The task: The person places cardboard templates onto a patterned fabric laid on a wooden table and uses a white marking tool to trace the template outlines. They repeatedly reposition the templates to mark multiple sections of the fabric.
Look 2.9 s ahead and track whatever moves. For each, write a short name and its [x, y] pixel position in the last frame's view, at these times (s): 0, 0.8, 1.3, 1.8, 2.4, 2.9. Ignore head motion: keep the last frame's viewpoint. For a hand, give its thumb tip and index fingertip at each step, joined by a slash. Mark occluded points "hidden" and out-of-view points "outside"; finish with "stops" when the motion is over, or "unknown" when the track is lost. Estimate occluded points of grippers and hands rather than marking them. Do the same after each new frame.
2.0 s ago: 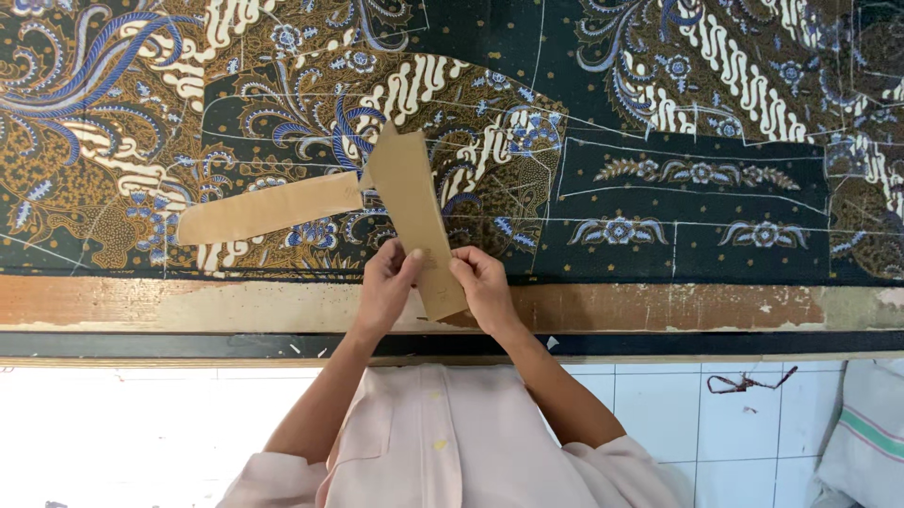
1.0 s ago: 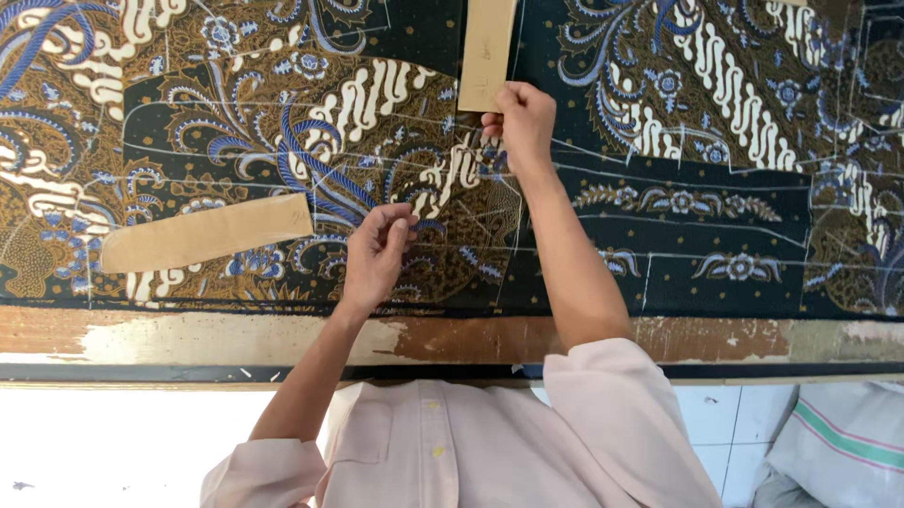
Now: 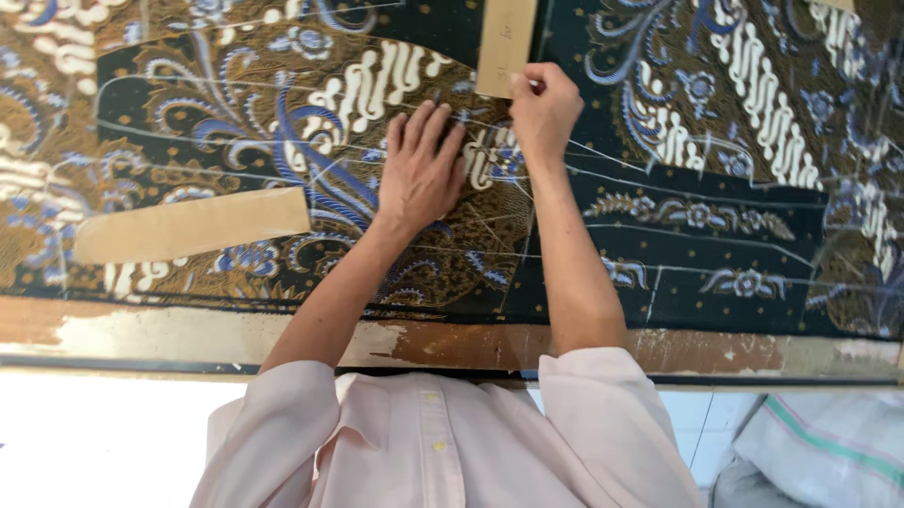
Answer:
tan cardboard template with pointed end: [506, 42] outside outside outside outside outside
small white marking chalk: [534, 85] hidden hidden hidden hidden outside
left hand: [462, 159]/[458, 127] [92, 317]/[55, 291] outside outside outside outside
right hand: [518, 74]/[523, 74] outside outside outside outside outside

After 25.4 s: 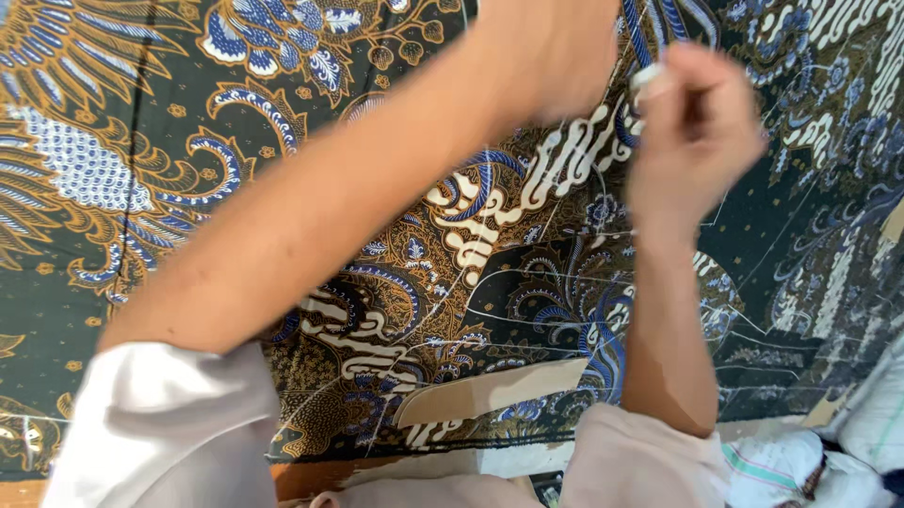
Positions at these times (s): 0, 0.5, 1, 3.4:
left hand: [607, 84]/[564, 35] [588, 149]/[567, 26] [590, 149]/[578, 28] [606, 85]/outside

